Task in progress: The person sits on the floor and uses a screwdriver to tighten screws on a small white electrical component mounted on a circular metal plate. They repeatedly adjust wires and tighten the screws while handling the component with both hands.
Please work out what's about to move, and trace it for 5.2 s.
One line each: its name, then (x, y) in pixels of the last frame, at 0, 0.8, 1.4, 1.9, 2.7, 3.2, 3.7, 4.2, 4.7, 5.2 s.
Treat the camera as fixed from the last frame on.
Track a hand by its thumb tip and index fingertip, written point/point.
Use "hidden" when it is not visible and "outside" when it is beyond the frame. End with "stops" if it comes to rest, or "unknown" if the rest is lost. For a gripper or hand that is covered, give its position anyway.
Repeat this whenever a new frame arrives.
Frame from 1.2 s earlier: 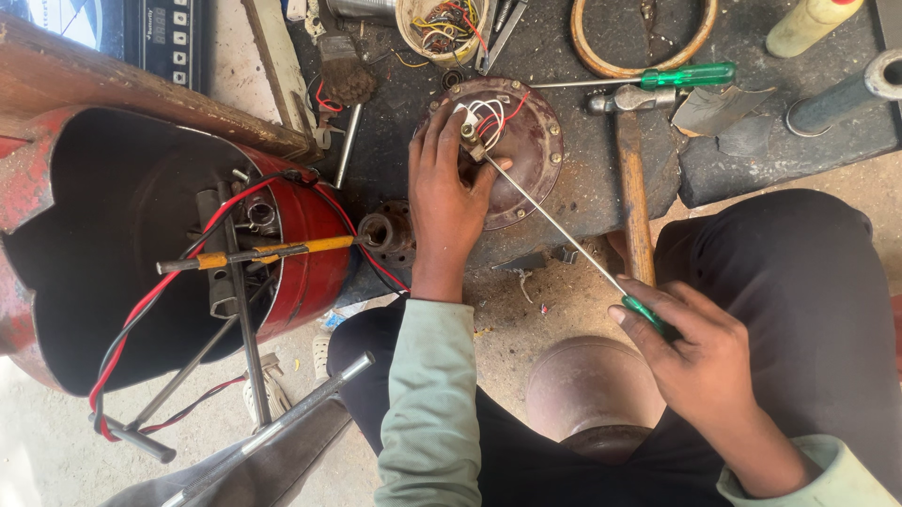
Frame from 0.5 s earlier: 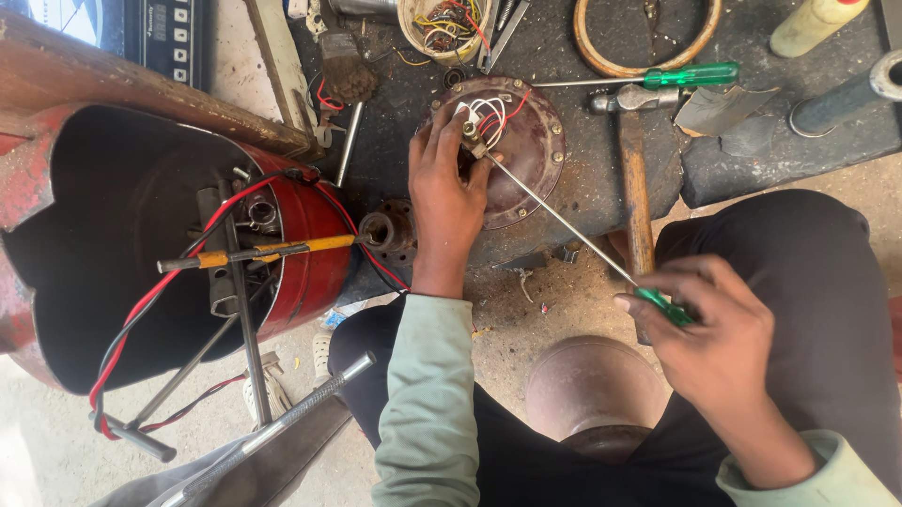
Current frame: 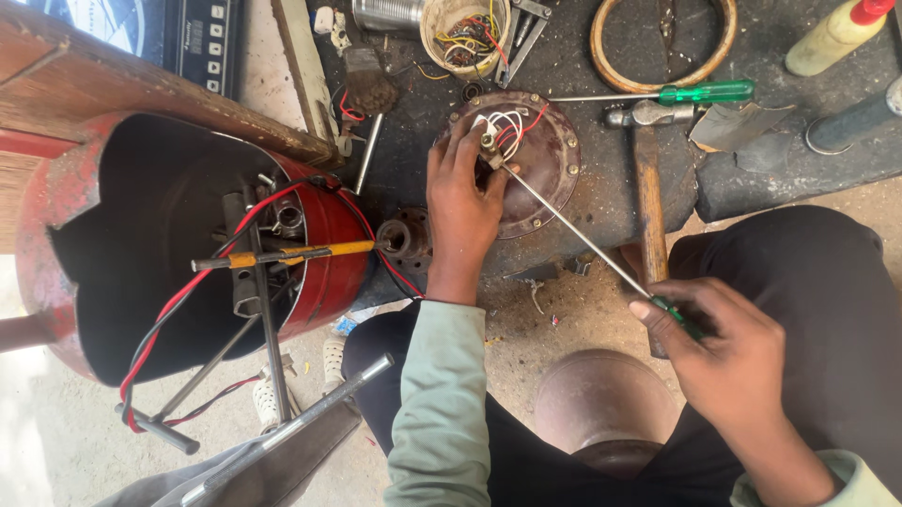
long green-handled screwdriver: (609, 262) (612, 260) (610, 258) (626, 196) (549, 63) stops
left hand: (511, 172)/(481, 123) (515, 173)/(482, 123) (513, 173)/(482, 123) (499, 176)/(487, 119) (501, 175)/(488, 117) (491, 177)/(486, 122) (491, 176)/(483, 122) (492, 177)/(483, 123) (500, 182)/(482, 126) (508, 176)/(496, 155)
right hand: (647, 304)/(649, 289) (663, 309)/(661, 292) (659, 313)/(658, 292) (643, 250)/(654, 218) (520, 180)/(517, 165) stops

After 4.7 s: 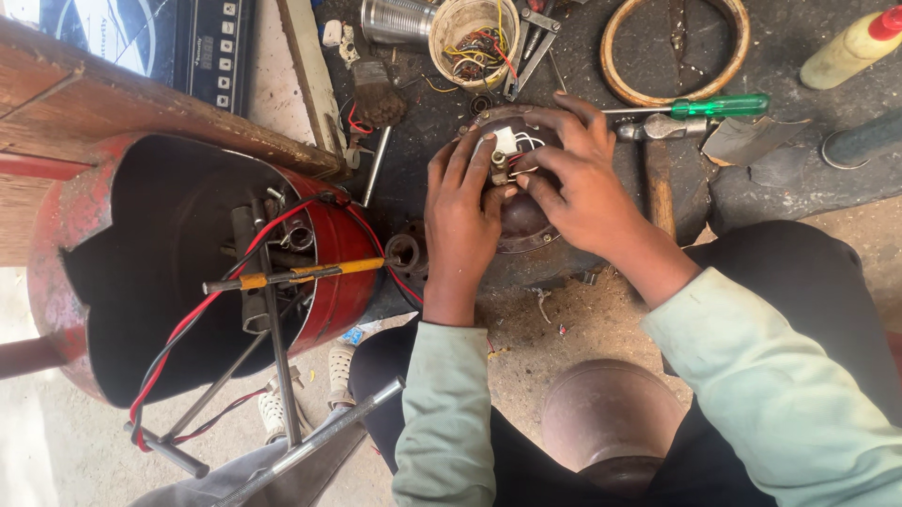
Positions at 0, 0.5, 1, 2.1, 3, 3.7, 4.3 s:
left hand: (507, 194)/(490, 138) (517, 189)/(505, 168) (503, 187)/(507, 183) (500, 188)/(501, 188) (509, 188)/(505, 182) (502, 192)/(495, 135) (503, 191)/(496, 133)

